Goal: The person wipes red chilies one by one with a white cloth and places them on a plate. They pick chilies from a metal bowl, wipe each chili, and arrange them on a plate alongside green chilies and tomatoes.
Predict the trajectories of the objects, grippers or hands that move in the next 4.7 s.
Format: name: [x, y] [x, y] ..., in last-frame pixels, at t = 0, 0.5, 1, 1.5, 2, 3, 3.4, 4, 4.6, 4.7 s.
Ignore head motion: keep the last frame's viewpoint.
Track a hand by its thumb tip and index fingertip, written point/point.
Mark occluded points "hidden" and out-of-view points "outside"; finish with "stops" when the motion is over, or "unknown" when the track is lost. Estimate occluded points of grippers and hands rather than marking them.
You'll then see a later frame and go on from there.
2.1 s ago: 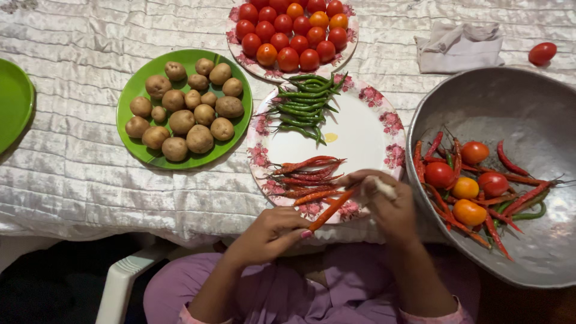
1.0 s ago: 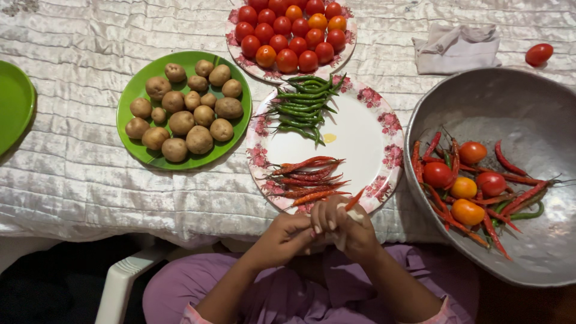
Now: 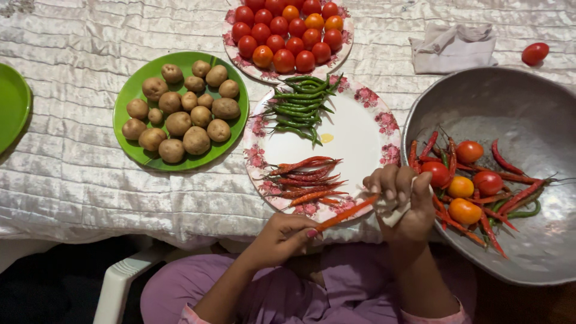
small white wiping cloth: [396, 207] [332, 224] [367, 203] [390, 192] [389, 192] [371, 173] [370, 175] [377, 181] stops
orange-red chili: [347, 213] [326, 207] [331, 209] [309, 179] [307, 176] stops
left hand: [313, 232]/[319, 234] [309, 230]/[318, 235] [307, 225]/[311, 223] [283, 197]/[284, 184] [282, 192]/[284, 177] [311, 191]/[322, 177] [507, 198]/[536, 176] [512, 192]/[525, 172] [510, 203]/[513, 194] [505, 200]/[504, 192]
right hand: [431, 173]/[402, 203] [310, 222]/[303, 213] [362, 192]/[344, 205] [405, 173]/[384, 179] [401, 175]/[381, 179] [357, 165]/[356, 168] [358, 163]/[365, 166] [361, 168]/[368, 167] stops

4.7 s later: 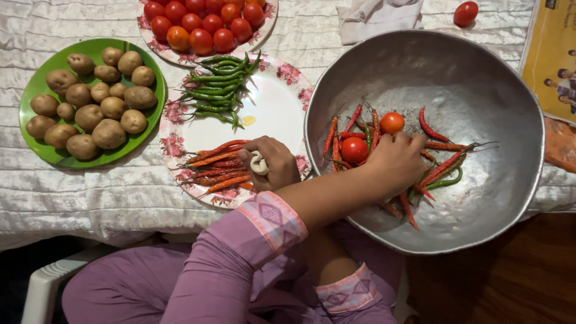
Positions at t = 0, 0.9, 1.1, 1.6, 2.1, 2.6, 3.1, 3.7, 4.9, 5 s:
small white wiping cloth: [258, 163] [261, 157] [255, 162] [234, 177] [231, 188] [209, 206] [209, 203] [209, 205] [244, 187] [248, 178]
long brownish-orange chili: hidden [391, 147] [281, 137] [228, 175] [211, 187] [210, 196] [204, 195] [197, 195] [210, 179] [204, 166]
left hand: [409, 175]/[409, 166] [353, 162]/[356, 143] [259, 166]/[264, 142] [217, 197]/[218, 183] [180, 191]/[179, 171] [183, 200]/[177, 193] [182, 199]/[174, 194] [155, 182]/[148, 187] [155, 178]/[149, 168] [148, 177]/[143, 167]
right hand: [238, 153]/[247, 152] [242, 147]/[244, 151] [253, 153]/[248, 143] [217, 167]/[210, 167] [214, 183]/[212, 186] [201, 208]/[191, 191] [192, 202]/[198, 205] [193, 201]/[201, 220] [228, 188]/[235, 203] [233, 178]/[238, 194]

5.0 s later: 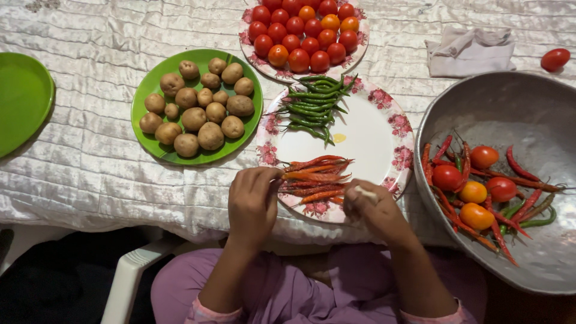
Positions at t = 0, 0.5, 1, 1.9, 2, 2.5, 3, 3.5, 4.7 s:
small white wiping cloth: [364, 193] [348, 202] [328, 194] [406, 176] [412, 172] [319, 192] [326, 195] [346, 186] [334, 188]
long brownish-orange chili: [313, 177] [357, 212] [336, 198] [356, 195] [349, 190] [330, 189] [345, 187] [352, 182] [341, 176]
left hand: [278, 183]/[278, 173] [338, 219]/[340, 218] [320, 206]/[328, 198] [332, 212]/[332, 218] [325, 207]/[330, 215] [313, 204]/[326, 203] [321, 203]/[331, 197] [326, 206]/[329, 217] [326, 212]/[328, 207]
right hand: [351, 192]/[349, 207] [376, 196]/[340, 186] [320, 209]/[311, 192] [418, 161]/[400, 164] [423, 160]/[408, 151] [324, 220]/[315, 190] [329, 199]/[320, 194] [345, 184]/[336, 185] [331, 215]/[333, 171]

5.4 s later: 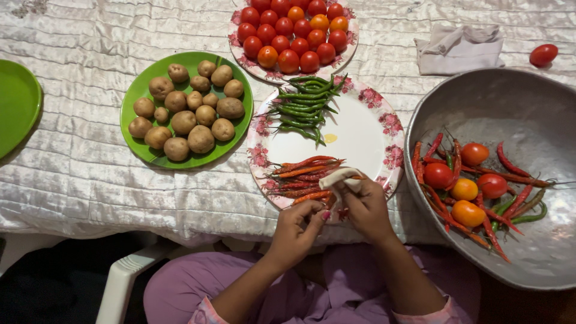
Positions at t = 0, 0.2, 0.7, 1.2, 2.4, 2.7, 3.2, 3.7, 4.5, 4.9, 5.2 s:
small white wiping cloth: [339, 181] [351, 174] [373, 164] [352, 171] [334, 192] [343, 186] [361, 171] [358, 174] [339, 193] [346, 193] [361, 190]
long brownish-orange chili: [337, 193] [340, 194] [340, 190] [316, 176] [347, 188] [342, 192] [343, 193] [327, 180] [340, 183] [346, 185] [346, 209]
left hand: [326, 214]/[326, 215] [329, 217]/[328, 218] [320, 214]/[323, 217] [297, 206]/[307, 205] [321, 210]/[323, 219] [324, 214]/[327, 218] [329, 219]/[329, 224] [313, 209]/[317, 217] [322, 214]/[322, 215] [330, 221]/[327, 222] [335, 227]/[333, 227]
right hand: [337, 184]/[329, 183] [348, 175]/[341, 169] [370, 165]/[362, 160] [353, 174]/[347, 159] [335, 194]/[328, 187] [342, 187]/[334, 181] [358, 170]/[348, 172] [363, 173]/[349, 171] [336, 194]/[327, 191] [351, 189]/[337, 193] [365, 183]/[353, 184]

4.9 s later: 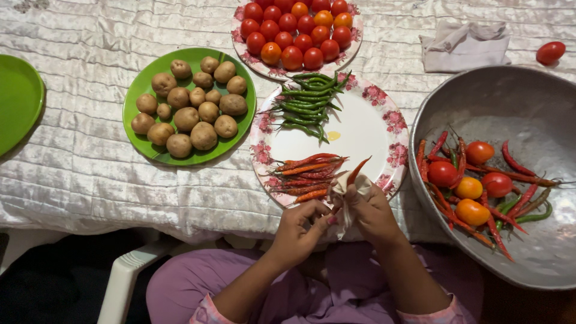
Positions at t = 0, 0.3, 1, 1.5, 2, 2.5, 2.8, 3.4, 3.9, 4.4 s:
small white wiping cloth: [349, 191] [364, 188] [383, 168] [324, 201] [362, 187] [382, 174] [379, 177] [378, 171] [379, 167] [378, 165]
long brownish-orange chili: [349, 183] [349, 207] [355, 190] [346, 187] [353, 198] [323, 175] [313, 169] stops
left hand: [332, 219]/[330, 220] [338, 225]/[335, 225] [325, 217]/[330, 230] [322, 212]/[330, 215] [335, 218]/[334, 226] [299, 193]/[298, 182] [286, 183]/[288, 169] [283, 188]/[286, 166] [292, 193]/[298, 171] [389, 195]/[402, 182]
right hand: [354, 187]/[340, 191] [368, 181]/[356, 182] [409, 158]/[383, 140] [331, 201]/[320, 198] [369, 170]/[352, 179] [392, 159]/[376, 169] [390, 161]/[373, 171] [367, 162]/[369, 166] [371, 154]/[368, 162] [370, 158]/[373, 162]

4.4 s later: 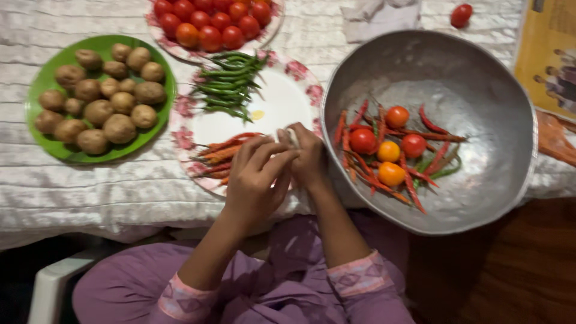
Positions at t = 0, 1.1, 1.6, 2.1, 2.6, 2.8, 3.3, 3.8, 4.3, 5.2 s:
small white wiping cloth: [292, 138] [290, 132] [286, 133] [282, 138] [277, 144] [230, 160] [239, 168] [218, 178] [238, 170] [250, 179]
deep red chili: [359, 114] hidden hidden [392, 91] [253, 135] [229, 170] [249, 164] [240, 177] [258, 162] [247, 175]
left hand: [287, 166]/[294, 151] [370, 114]/[377, 110] [362, 108]/[361, 103] [363, 90]/[366, 78] [242, 155]/[240, 141] [224, 178]/[222, 159] [226, 189]/[226, 179] [213, 192]/[218, 178] [220, 193]/[221, 182] [225, 202]/[229, 198]
right hand: [281, 132]/[287, 135] [278, 130]/[285, 131] [277, 137]/[283, 136] [279, 143]/[282, 135] [269, 154]/[271, 117] [227, 182]/[225, 148] [241, 166]/[236, 160] [218, 185]/[212, 177] [237, 173]/[232, 169] [253, 172]/[249, 169]

